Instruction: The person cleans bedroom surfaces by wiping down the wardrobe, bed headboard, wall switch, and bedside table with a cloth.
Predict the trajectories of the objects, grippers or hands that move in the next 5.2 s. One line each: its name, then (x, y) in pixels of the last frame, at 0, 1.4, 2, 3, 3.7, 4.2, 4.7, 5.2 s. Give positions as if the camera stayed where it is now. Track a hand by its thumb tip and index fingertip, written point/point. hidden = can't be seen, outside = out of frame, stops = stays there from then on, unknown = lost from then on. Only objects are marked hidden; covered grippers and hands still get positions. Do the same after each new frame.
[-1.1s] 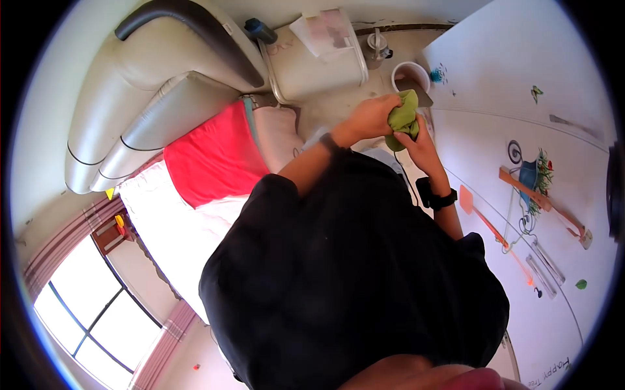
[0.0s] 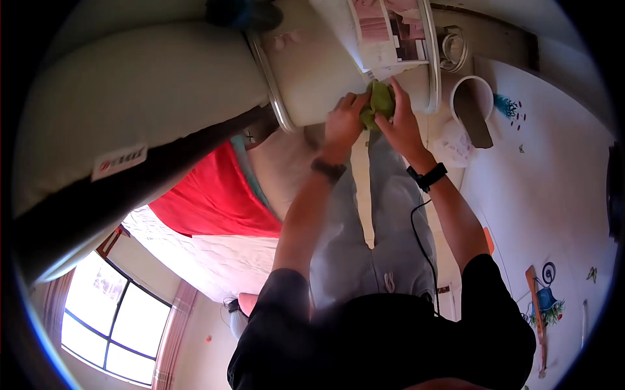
green cleaning cloth: (379, 102) (403, 104) (335, 116) (448, 62) (450, 109) (412, 144) (259, 303) (72, 315)
left hand: (365, 115)/(370, 96) (388, 105)/(391, 99) (332, 126)/(326, 110) (439, 54)/(448, 49) (442, 114)/(452, 101) (404, 148)/(405, 131) (252, 311)/(223, 309) (91, 309)/(71, 306)
right hand: (378, 112)/(387, 84) (404, 115)/(413, 97) (343, 125)/(347, 105) (435, 65)/(449, 66) (442, 116)/(454, 107) (406, 155)/(417, 140) (301, 308)/(265, 285) (77, 320)/(54, 325)

